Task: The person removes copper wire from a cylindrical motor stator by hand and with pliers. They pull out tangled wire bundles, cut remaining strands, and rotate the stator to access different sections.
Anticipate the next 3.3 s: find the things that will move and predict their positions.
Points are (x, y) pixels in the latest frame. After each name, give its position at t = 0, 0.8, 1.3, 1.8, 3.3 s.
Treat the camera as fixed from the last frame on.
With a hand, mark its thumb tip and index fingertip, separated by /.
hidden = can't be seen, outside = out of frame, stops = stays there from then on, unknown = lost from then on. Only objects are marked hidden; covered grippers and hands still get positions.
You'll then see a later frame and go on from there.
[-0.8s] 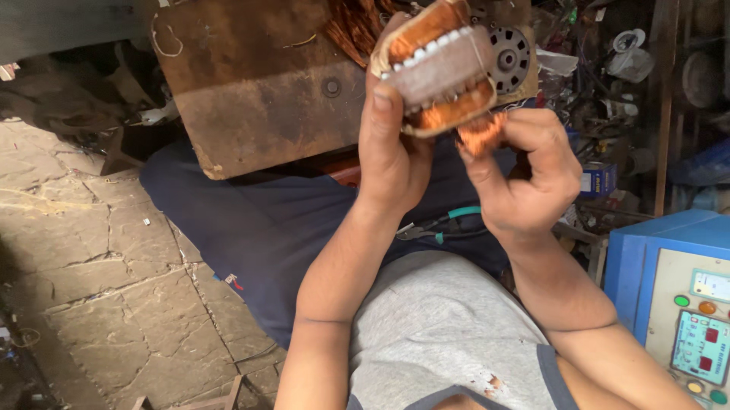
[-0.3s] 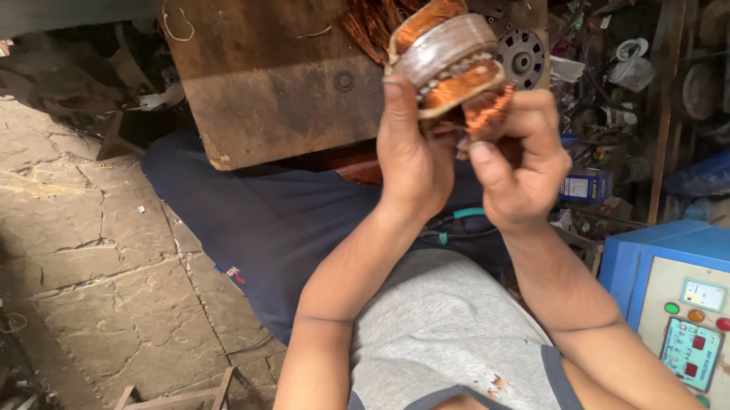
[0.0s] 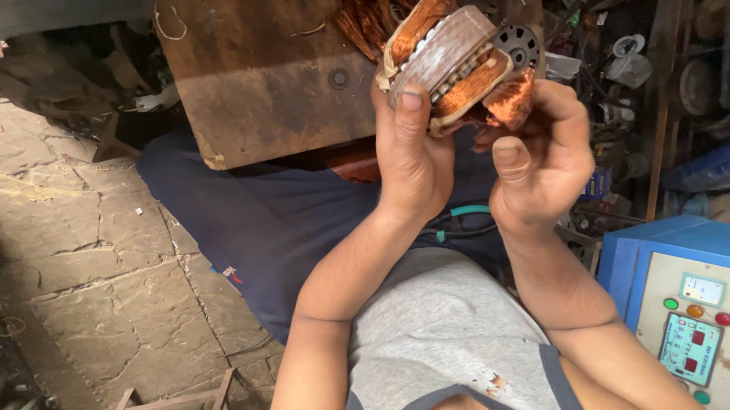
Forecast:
motor stator with copper windings: (445, 59) (389, 55) (289, 66) (302, 81) (320, 80)
small copper wire bundle: (510, 100) (451, 102) (333, 102) (344, 111) (348, 103)
left hand: (403, 100)/(403, 52) (328, 88)/(342, 42) (244, 97)/(213, 57) (308, 48)/(262, 30) (294, 58)/(293, 76)
right hand: (509, 155)/(517, 103) (456, 130)/(441, 117) (359, 89)/(328, 106) (361, 97)/(332, 116) (356, 79)/(353, 112)

